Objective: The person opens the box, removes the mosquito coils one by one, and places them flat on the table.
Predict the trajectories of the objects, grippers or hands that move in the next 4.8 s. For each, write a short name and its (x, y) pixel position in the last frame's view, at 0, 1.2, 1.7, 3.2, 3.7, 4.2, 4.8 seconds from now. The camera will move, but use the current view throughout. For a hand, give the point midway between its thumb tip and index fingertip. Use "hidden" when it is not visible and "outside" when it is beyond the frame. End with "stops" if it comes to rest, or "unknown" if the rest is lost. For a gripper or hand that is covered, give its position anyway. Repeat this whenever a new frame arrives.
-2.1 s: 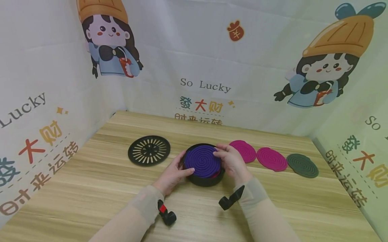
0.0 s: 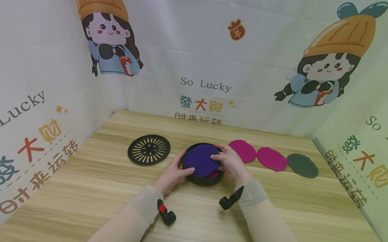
purple mosquito coil: (202, 160) (209, 151) (224, 151) (246, 174) (246, 176) stops
right hand: (207, 148) (215, 144) (229, 145) (249, 165) (248, 167) (249, 168) (252, 168)

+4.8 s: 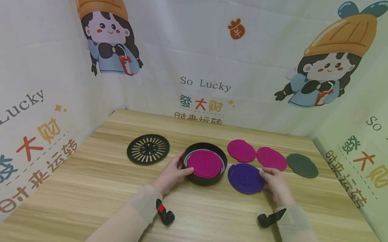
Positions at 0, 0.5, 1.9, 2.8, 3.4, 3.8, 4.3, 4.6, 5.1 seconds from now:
right hand: (252, 168) (254, 167) (223, 139) (206, 143) stops

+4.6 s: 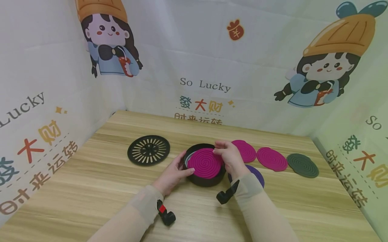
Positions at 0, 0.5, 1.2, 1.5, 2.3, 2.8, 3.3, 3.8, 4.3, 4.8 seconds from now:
pink mosquito coil: (204, 163) (204, 162) (204, 162) (204, 161) (204, 162) (205, 161) (205, 161) (212, 155) (236, 157) (259, 165)
right hand: (209, 144) (208, 145) (206, 147) (205, 147) (204, 148) (206, 148) (206, 147) (214, 143) (236, 147) (257, 155)

